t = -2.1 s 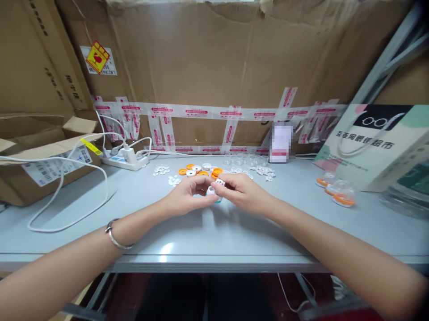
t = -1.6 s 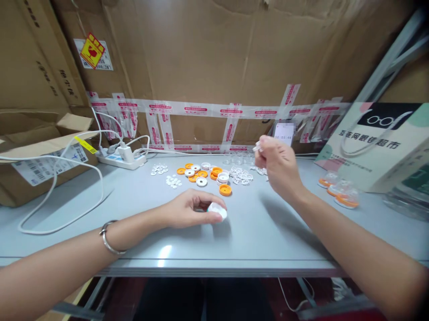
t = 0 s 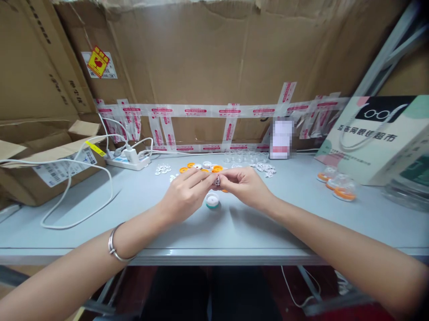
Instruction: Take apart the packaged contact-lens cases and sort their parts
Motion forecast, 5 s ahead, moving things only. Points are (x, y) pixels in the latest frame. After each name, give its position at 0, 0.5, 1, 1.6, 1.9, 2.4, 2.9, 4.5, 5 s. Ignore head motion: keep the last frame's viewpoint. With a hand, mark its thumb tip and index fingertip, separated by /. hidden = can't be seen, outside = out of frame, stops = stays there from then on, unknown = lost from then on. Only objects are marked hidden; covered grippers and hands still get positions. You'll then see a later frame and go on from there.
white lens basket holder: (217, 181) (217, 183) (206, 169) (210, 176) (211, 171) (211, 178) (214, 181) (268, 165) hidden
left hand: (211, 185)/(220, 178) (214, 185)/(222, 178) (204, 175)/(210, 168) (209, 177)/(208, 175) (207, 177)/(212, 171) (209, 180)/(215, 175) (210, 182)/(216, 178) (213, 215)/(212, 193) (210, 209)/(208, 199)
right hand: (217, 180)/(212, 187) (214, 183)/(213, 181) (239, 162)/(243, 160) (221, 169)/(218, 174) (214, 173)/(209, 174) (212, 175)/(204, 175) (210, 178)/(209, 182) (267, 167)/(274, 170) (221, 192)/(223, 183)

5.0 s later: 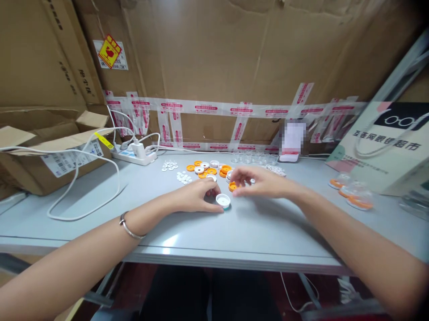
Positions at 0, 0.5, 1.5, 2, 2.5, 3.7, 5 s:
teal round cap: (225, 206) (221, 205) (226, 206) (224, 204) (222, 203) (222, 201) (219, 198)
white round lid: (223, 200) (226, 197) (233, 172) stops
left hand: (223, 211)/(220, 199) (220, 210)/(218, 204) (224, 209)/(227, 205) (222, 204)/(224, 205) (219, 201)/(221, 205) (186, 175)/(187, 179) (227, 208)/(219, 199)
right hand: (237, 194)/(236, 184) (228, 205)/(223, 196) (232, 175)/(229, 171) (224, 209)/(226, 198) (218, 212)/(222, 201) (224, 206)/(223, 200) (223, 197)/(226, 202)

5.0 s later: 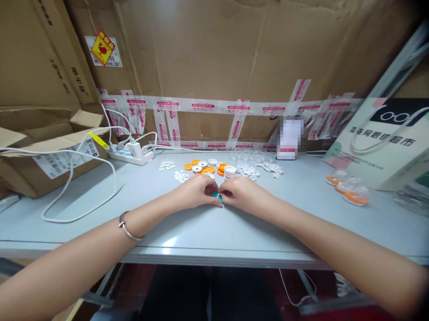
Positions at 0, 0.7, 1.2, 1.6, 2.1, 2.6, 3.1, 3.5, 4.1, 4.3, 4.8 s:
teal round cap: (217, 197) (218, 197) (218, 197) (218, 198) (220, 197) (216, 172) (206, 164) stops
left hand: (225, 206)/(217, 197) (214, 176)/(214, 176) (207, 180)/(209, 182) (219, 195)/(212, 197) (218, 196)/(211, 198) (189, 158)/(190, 160) (157, 162)/(159, 163) (155, 176)/(155, 179) (201, 179)/(195, 181) (219, 199)/(224, 197) (171, 156)/(175, 157)
right hand: (221, 196)/(224, 201) (218, 176)/(217, 176) (220, 203)/(218, 194) (219, 204)/(218, 196) (219, 203)/(218, 198) (217, 178)/(217, 171) (202, 170)/(207, 164) (204, 160)/(206, 158) (243, 165)/(244, 168) (257, 159)/(257, 162) unknown

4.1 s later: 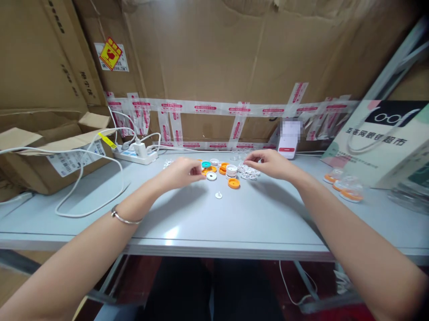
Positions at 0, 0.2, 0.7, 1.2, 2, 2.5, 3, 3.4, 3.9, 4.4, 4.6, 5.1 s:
orange lens case lid: (330, 179) (330, 179) (330, 179) (329, 173) (263, 203) (245, 186) (231, 160) (229, 174) (226, 181) stops
clear plastic cup: (336, 172) hidden hidden hidden (261, 193) (247, 184) (235, 162) (234, 173) (234, 170) (246, 137) (230, 142) hidden
white lens basket holder: hidden hidden hidden hidden (260, 193) (246, 186) (234, 164) (232, 176) (227, 180) stops
left hand: (204, 176)/(199, 178) (221, 195)/(226, 193) (176, 155)/(179, 157) (161, 165)/(162, 164) (229, 195)/(242, 193) (223, 187)/(232, 185) (241, 178)/(238, 170) (234, 189)/(232, 182) (231, 189)/(229, 186) (229, 191)/(230, 185) stops
right hand: (244, 163)/(245, 166) (256, 158)/(257, 160) unknown

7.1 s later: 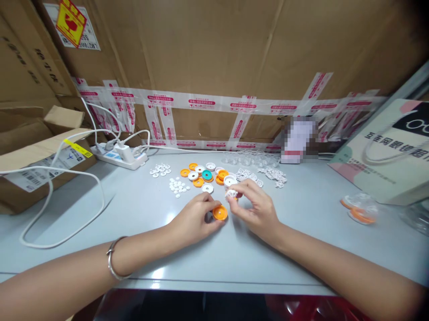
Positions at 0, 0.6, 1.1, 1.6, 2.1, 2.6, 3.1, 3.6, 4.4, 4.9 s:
white lens basket holder: (231, 193) (221, 191) (218, 193) (222, 196) (223, 197) (222, 198) (226, 203) (213, 185) (222, 187) (223, 194)
left hand: (223, 221)/(224, 217) (219, 201)/(222, 187) (214, 197)/(225, 191) (214, 203)/(223, 197) (214, 205)/(223, 198) (215, 202)/(226, 197) (220, 206)/(232, 199) (213, 193)/(217, 182) (217, 195)/(224, 187) (215, 203)/(228, 190)
right hand: (229, 200)/(226, 195) (217, 193)/(225, 198) (224, 193)/(216, 187) (225, 196)/(215, 191) (224, 199)/(214, 194) (222, 198)/(217, 191) (225, 197)/(225, 202) (253, 170)/(253, 172) (224, 192)/(218, 189) (226, 194)/(216, 188)

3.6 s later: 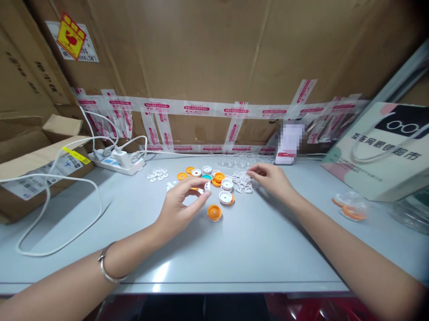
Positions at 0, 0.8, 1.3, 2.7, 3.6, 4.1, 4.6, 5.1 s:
white lens basket holder: (208, 186) (217, 188) (218, 195) (207, 189) hidden hidden hidden hidden
left hand: (208, 194)/(212, 184) (212, 196)/(219, 188) (211, 203)/(222, 191) (210, 196)/(213, 188) (219, 214)/(225, 193) (216, 235)/(215, 207) (219, 226)/(212, 211) (216, 224)/(214, 216)
right hand: (248, 172)/(248, 173) (218, 193)/(213, 190) (220, 194)/(211, 189) (241, 175)/(236, 175) (227, 189)/(226, 193) (272, 170)/(274, 171) (214, 232)/(215, 212) (217, 221)/(218, 211)

